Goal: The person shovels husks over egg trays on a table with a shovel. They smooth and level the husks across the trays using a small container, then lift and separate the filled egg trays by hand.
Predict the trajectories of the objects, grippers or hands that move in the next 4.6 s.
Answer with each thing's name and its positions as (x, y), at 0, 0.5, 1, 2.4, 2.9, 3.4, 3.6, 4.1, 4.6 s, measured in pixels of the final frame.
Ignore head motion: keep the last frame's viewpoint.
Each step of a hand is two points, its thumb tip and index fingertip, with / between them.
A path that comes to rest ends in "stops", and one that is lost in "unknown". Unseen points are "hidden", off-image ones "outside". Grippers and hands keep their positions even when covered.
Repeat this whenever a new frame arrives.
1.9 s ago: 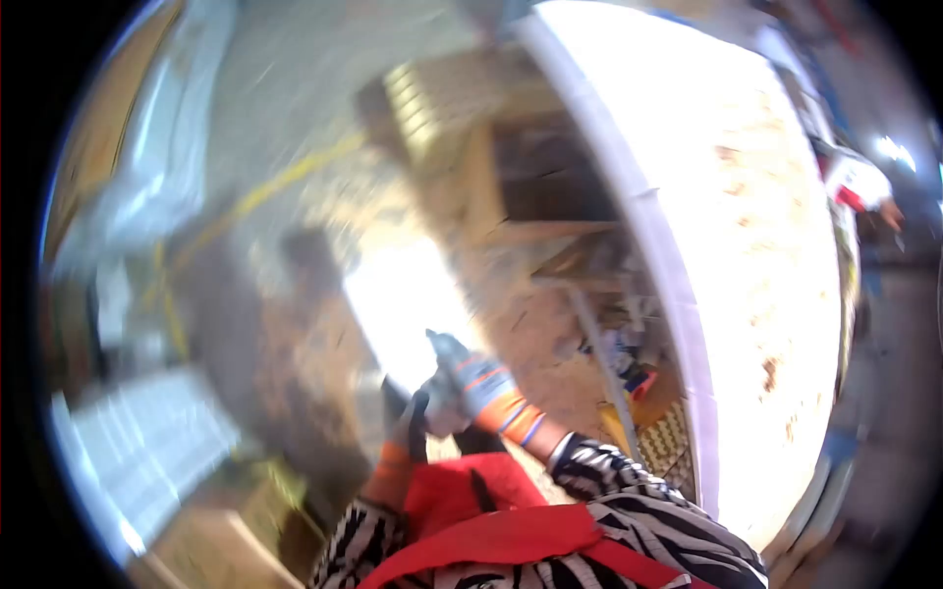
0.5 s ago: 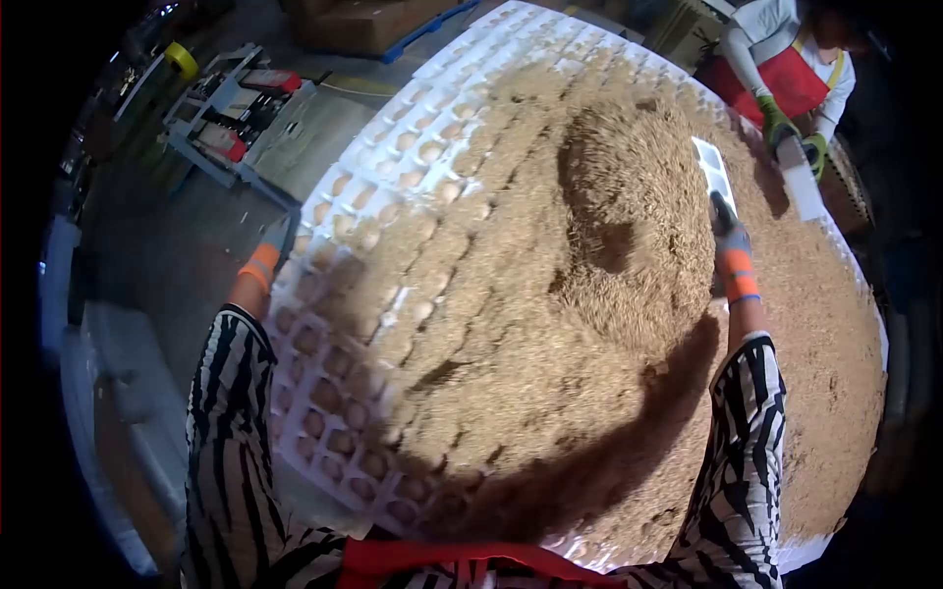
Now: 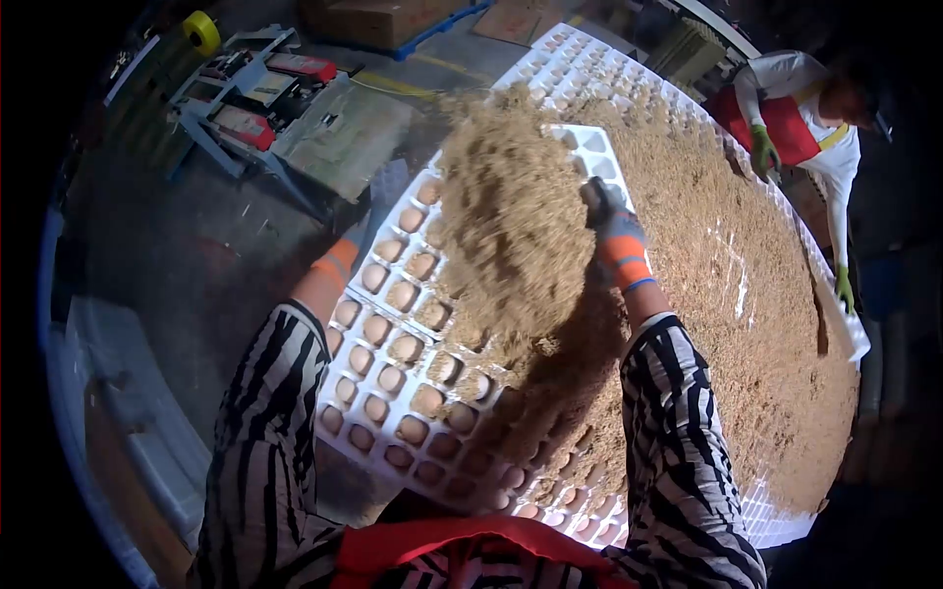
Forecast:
small white foam egg container: (597, 180) (528, 211) (398, 364) (405, 362) (490, 444) (666, 545) (446, 505) (611, 538) (580, 539)
left hand: (395, 192)/(393, 194) (400, 199)/(397, 194) (309, 354)/(303, 330) (287, 379)/(280, 360) (415, 485)/(386, 446) (502, 505)/(509, 478) (312, 373)/(298, 344) (316, 348)/(306, 319) (318, 342)/(320, 316)
right hand: (596, 210)/(598, 188) (549, 243)/(541, 200) (412, 386)/(386, 350) (427, 366)/(390, 347) (520, 463)/(488, 441) (632, 570)/(650, 551) (455, 542)/(461, 527) (578, 552)/(594, 539) (545, 561)/(561, 556)

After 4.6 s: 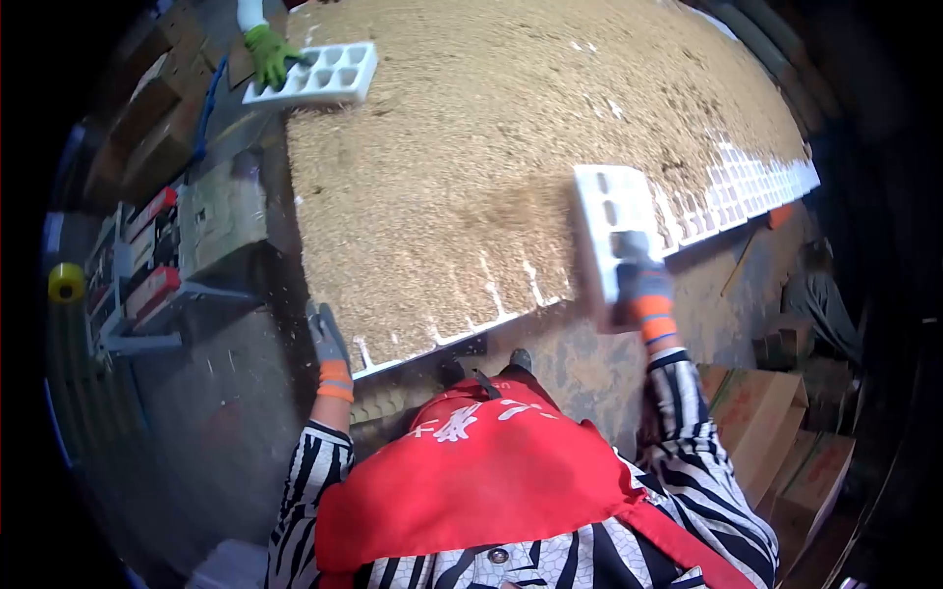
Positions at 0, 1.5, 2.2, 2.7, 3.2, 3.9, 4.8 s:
small white foam egg container: (619, 240) (467, 46) (721, 186) (648, 249) (706, 187) (727, 112) (692, 55)
left hand: (326, 321)/(311, 304) (331, 265)/(314, 246) (325, 277)/(305, 262) (502, 256)/(483, 238) (612, 208)/(602, 182) (618, 188)/(612, 162) (659, 127)/(649, 114)
right hand: (619, 283)/(624, 268) (456, 61)/(463, 55) (717, 201)/(726, 194) (662, 270)/(657, 248) (709, 211)/(710, 186) (733, 124)/(738, 107) (697, 64)/(691, 57)

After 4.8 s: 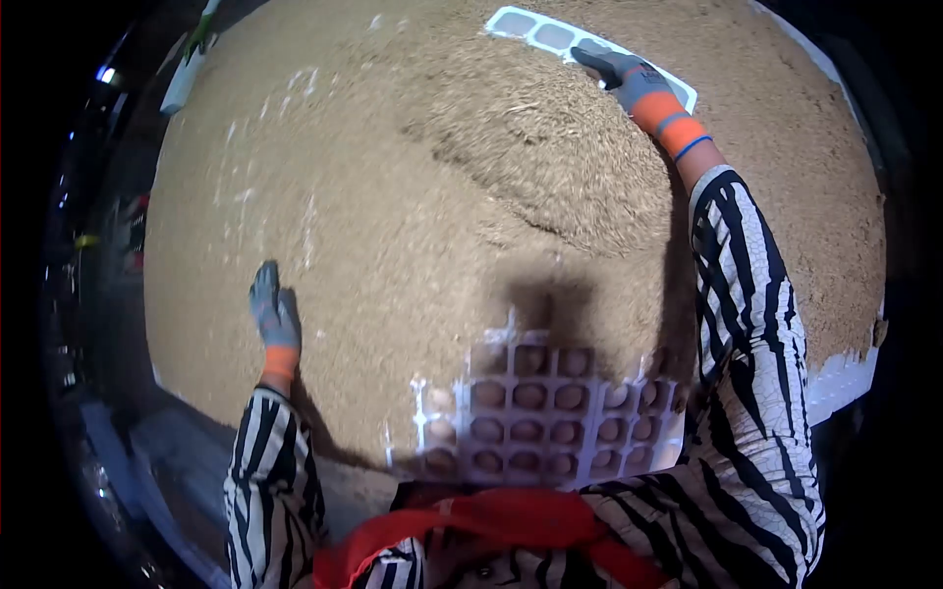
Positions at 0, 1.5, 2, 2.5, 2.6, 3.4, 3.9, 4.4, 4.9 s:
small white foam egg container: (594, 56) (289, 391) (605, 402) (233, 292) (213, 301) (692, 337) (549, 427) (589, 427) (674, 441)
left hand: (285, 291)/(275, 267) (232, 349)/(217, 336) (236, 360)/(220, 342) (236, 357)/(207, 341) (237, 356)/(208, 339) (240, 355)/(226, 337) (243, 355)/(231, 338) (306, 410)/(292, 386) (405, 456)/(387, 431)
right hand: (602, 81)/(594, 63) (295, 414)/(291, 385) (601, 431)/(634, 413) (240, 308)/(239, 296) (220, 306)/(219, 293) (671, 337)/(692, 328) (565, 462)/(569, 444) (602, 461)/(609, 438) (665, 472)/(679, 444)

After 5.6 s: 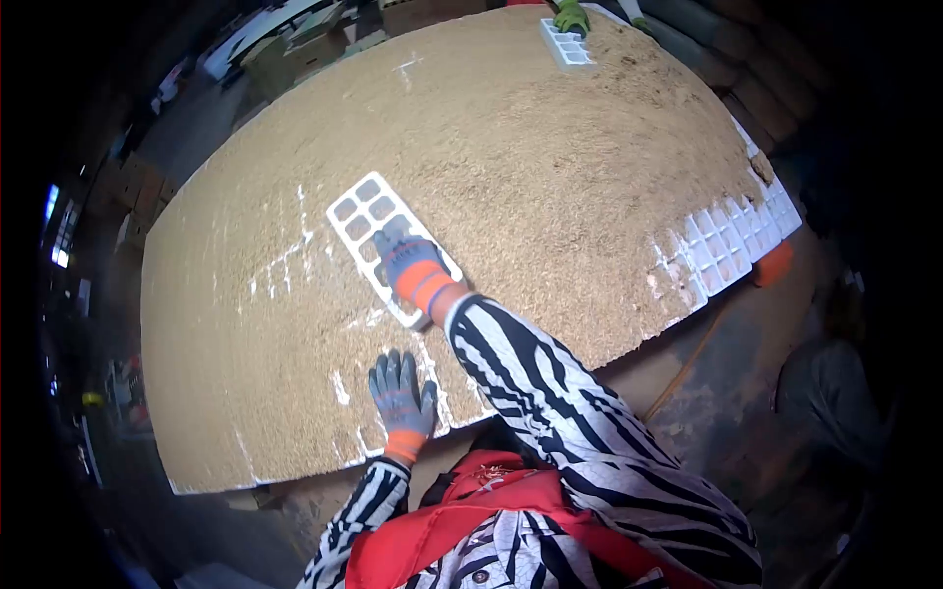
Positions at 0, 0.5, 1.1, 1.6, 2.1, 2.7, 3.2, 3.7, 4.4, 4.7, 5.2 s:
small white foam egg container: (392, 244) (620, 231) (688, 253) (617, 220) (718, 180) (764, 217) (720, 260) (766, 211) (775, 177) (735, 151) (732, 112)
left hand: (429, 387)/(407, 356) (438, 363)/(421, 330) (487, 314)/(474, 282) (566, 308)/(551, 278) (566, 305)/(558, 277) (570, 301)/(562, 275) (562, 304)/(555, 277) (664, 257)/(657, 226) (724, 238)/(717, 211) (725, 236)/(717, 209) (725, 230)/(714, 205)
right hand: (398, 262)/(389, 237) (612, 248)/(625, 218) (704, 274)/(700, 249) (644, 236)/(627, 214) (724, 187)/(722, 170) (777, 243)/(774, 230) (734, 283)/(723, 260) (777, 232)/(765, 216) (787, 196)/(778, 181) (745, 159)/(734, 145) (750, 119)/(743, 112)

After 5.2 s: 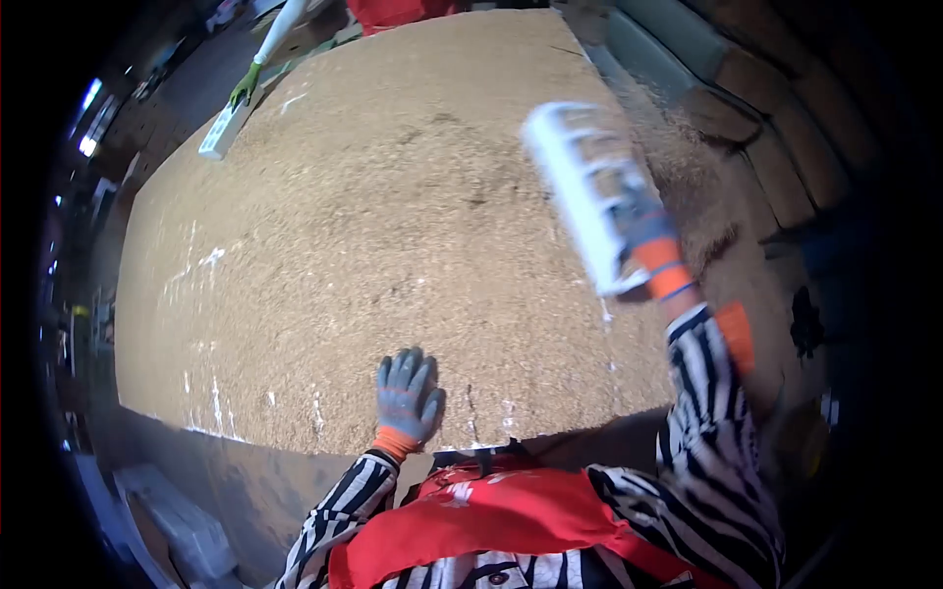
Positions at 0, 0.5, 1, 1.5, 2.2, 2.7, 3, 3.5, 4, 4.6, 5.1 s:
small white foam egg container: (594, 196) (417, 203) (672, 138) (274, 265) (546, 87) (506, 151) (654, 144) (460, 158) (251, 197) (541, 57) (575, 91)
left hand: (438, 397)/(430, 361) (434, 393)/(427, 361) (431, 385)/(422, 353) (421, 395)/(412, 369) (438, 380)/(428, 351) (441, 383)/(430, 349) (440, 385)/(430, 350) (421, 385)/(410, 354) (421, 381)/(419, 360) (432, 360)/(423, 330) (441, 373)/(428, 347)
right hand: (623, 214)/(627, 196) (423, 216)/(432, 208) (673, 133)/(676, 131) (294, 282)/(270, 267) (557, 80)/(561, 80) (564, 156)/(553, 139) (658, 159)/(664, 144) (472, 172)/(461, 139) (255, 199)/(249, 189) (543, 52)/(552, 43) (566, 96)/(573, 90)

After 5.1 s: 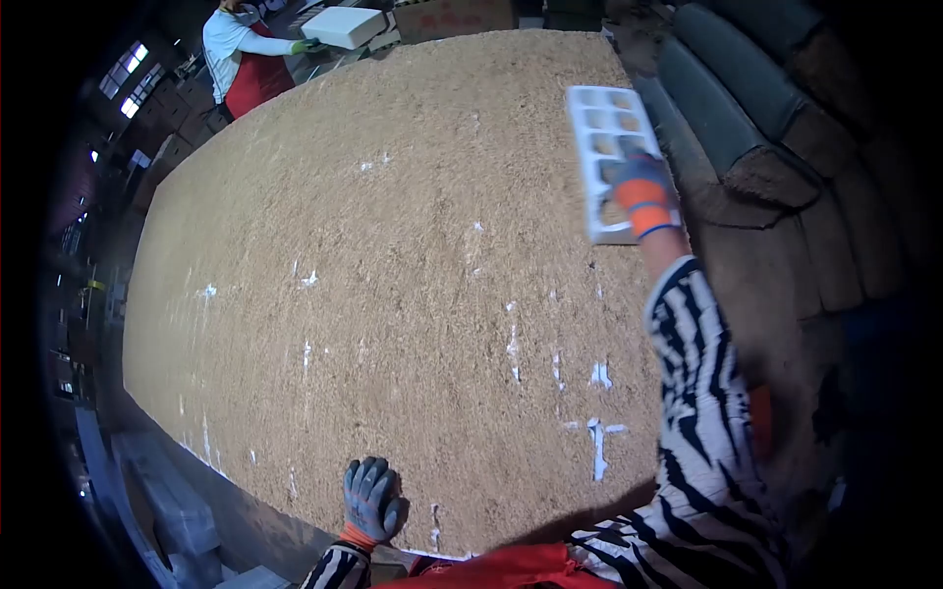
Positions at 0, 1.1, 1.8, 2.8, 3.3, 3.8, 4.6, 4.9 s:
small white foam egg container: (619, 161) (515, 473) (618, 459) (768, 443) (733, 570) hidden hidden hidden
husk-filled foam egg tray: hidden (425, 473) (425, 473) (425, 473) (425, 473) (425, 473) (415, 506) (408, 502)
husk-filled foam egg tray: hidden (588, 450) (588, 450) (588, 450) (588, 450) (588, 450) (611, 458) (596, 461)
left hand: (404, 502)/(393, 476) (360, 535)/(346, 518) (344, 582)/(339, 574) (388, 558)/(384, 545) (426, 544)/(434, 538) (407, 527)/(434, 515) (454, 560)/(421, 540) (425, 549)/(419, 535)
right hand: (606, 166)/(616, 158) (516, 492)/(520, 464) (599, 460)/(631, 427) (722, 465)/(739, 440) (738, 580)/(741, 578) (693, 464)/(694, 445) (693, 491)/(691, 468) (678, 509)/(677, 483)

